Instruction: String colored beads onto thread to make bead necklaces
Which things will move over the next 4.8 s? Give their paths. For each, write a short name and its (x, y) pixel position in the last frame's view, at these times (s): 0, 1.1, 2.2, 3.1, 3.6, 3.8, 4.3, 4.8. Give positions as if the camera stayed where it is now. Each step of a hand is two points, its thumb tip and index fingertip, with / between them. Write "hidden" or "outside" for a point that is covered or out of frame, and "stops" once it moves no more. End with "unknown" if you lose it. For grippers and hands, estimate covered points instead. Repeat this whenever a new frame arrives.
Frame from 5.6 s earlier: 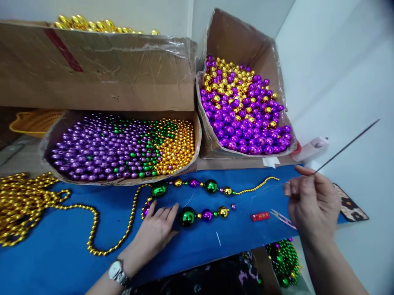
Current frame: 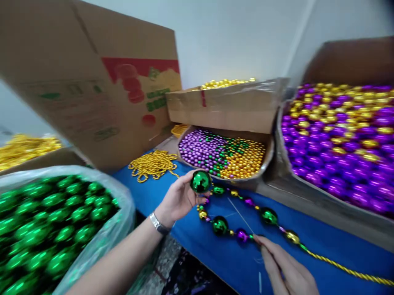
long beading needle: (241, 216) (264, 227) (264, 240) (269, 213) (281, 212) (283, 207) (284, 216) (328, 266)
large green bead: (201, 182) (246, 204) (250, 218) (284, 232) (301, 235) (304, 234) (304, 238) (315, 247)
small gold bead: hidden hidden hidden hidden hidden (277, 178) (288, 195) (313, 224)
left hand: (194, 174)/(205, 172) (248, 214)/(244, 187) (252, 225)/(248, 206) (242, 166)/(242, 165) (255, 162)/(256, 160) (269, 178)/(272, 176) (279, 193)/(279, 191) (306, 224)/(303, 221)
right hand: (264, 259)/(257, 240) (295, 270)/(284, 249) (284, 264)/(272, 249) (298, 261)/(288, 248) (316, 266)/(300, 252) (319, 267)/(303, 252) (320, 271)/(308, 255) (329, 277)/(321, 263)

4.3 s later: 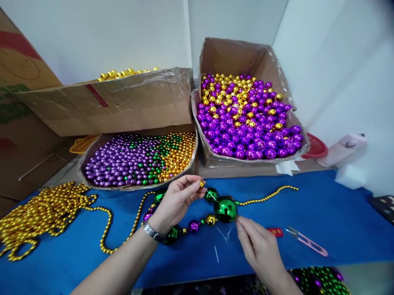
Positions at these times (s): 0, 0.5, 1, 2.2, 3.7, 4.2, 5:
long beading needle: (214, 197) (247, 217) (241, 201) (326, 178) (226, 205) (228, 209) (223, 195)
partly strung multicolor bead necklace: (172, 234) (172, 234) (172, 234) (164, 200) (146, 241) stops
large green bead: (226, 210) (235, 210) (238, 212) (200, 219) (204, 217) stops
small gold bead: (201, 184) (224, 199) hidden (215, 222) stops
medium purple bead: hidden hidden hidden hidden (209, 177) (216, 189) (234, 213)
left hand: (200, 183)/(201, 180) (224, 198)/(224, 196) (236, 197)/(239, 198) (217, 205)/(216, 196) (205, 169)/(211, 170) (211, 183)/(215, 183) (152, 175)/(155, 175)
right hand: (241, 227)/(233, 220) (248, 225)/(243, 217) (251, 215)/(245, 202) (307, 200)/(299, 194) (243, 233)/(233, 225) (240, 231)/(230, 222) (240, 233)/(236, 223)

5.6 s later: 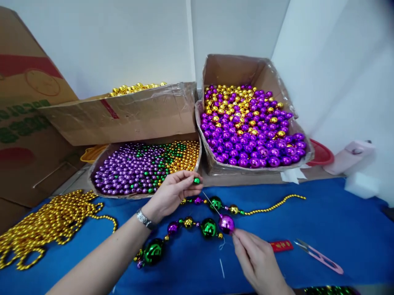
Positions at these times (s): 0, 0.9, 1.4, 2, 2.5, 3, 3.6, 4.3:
long beading needle: (214, 206) (233, 194) (233, 189) (234, 182) (216, 196) (215, 198) (221, 206) (219, 190)
medium purple bead: (227, 225) (245, 215) (245, 211) (246, 205) (229, 217) (229, 219) (230, 216) (233, 221)
small green bead: (196, 180) (237, 202) (238, 198) (239, 192) (221, 204) (221, 205) (221, 203) (228, 209)
medium gold bead: hidden hidden hidden (223, 148) (210, 175) (211, 178) (214, 192) (223, 199)
left hand: (195, 177)/(199, 176) (233, 149)/(234, 146) (226, 114)/(223, 110) (220, 142)/(224, 140) (209, 168)/(211, 169) (210, 173)/(212, 175) (216, 191)/(213, 184) (190, 179)/(195, 173)
right hand: (238, 241)/(232, 244) (254, 231)/(245, 229) unknown

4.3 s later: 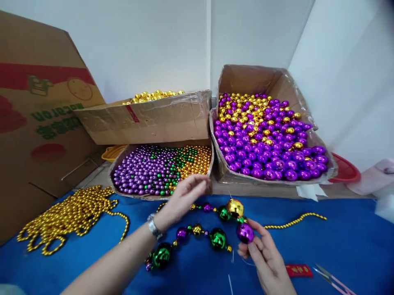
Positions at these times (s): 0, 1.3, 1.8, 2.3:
long beading needle: (231, 198) (219, 198) hidden hidden
medium purple bead: (245, 234) (240, 231) (245, 241) (251, 239)
small green bead: (240, 220) (234, 218) (241, 232) hidden
medium gold bead: (235, 209) (225, 209) (235, 226) (244, 233)
small light purple bead: hidden (216, 190) (234, 216) hidden
left hand: (205, 185)/(209, 180) (212, 190)/(217, 186) (233, 211)/(233, 214) (250, 192)/(249, 195)
right hand: (252, 239)/(249, 222) (254, 240)/(248, 222) (254, 248)/(249, 229) (263, 229)/(254, 215)

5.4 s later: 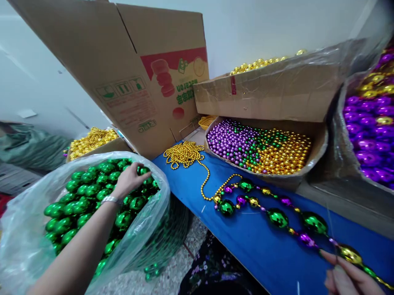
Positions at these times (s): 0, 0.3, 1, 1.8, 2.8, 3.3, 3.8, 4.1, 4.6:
long beading needle: hidden hidden (292, 234) (314, 249) (319, 204) (315, 203) (330, 219) (340, 228) (357, 246)
large green bead: (143, 172) (203, 162) (271, 188) (312, 229) (334, 234) (330, 226) (330, 240) (326, 250) (374, 275)
small gold bead: hidden hidden hidden hidden hidden (311, 176) (329, 211) (328, 226) (318, 188)
left hand: (153, 175)/(149, 168) (198, 156)/(203, 153) (266, 175)/(271, 176) (305, 222)/(307, 204) (299, 155)/(301, 154) (311, 174)/(316, 176) (331, 212)/(329, 208) (331, 222)/(332, 224) (324, 192)/(321, 188)

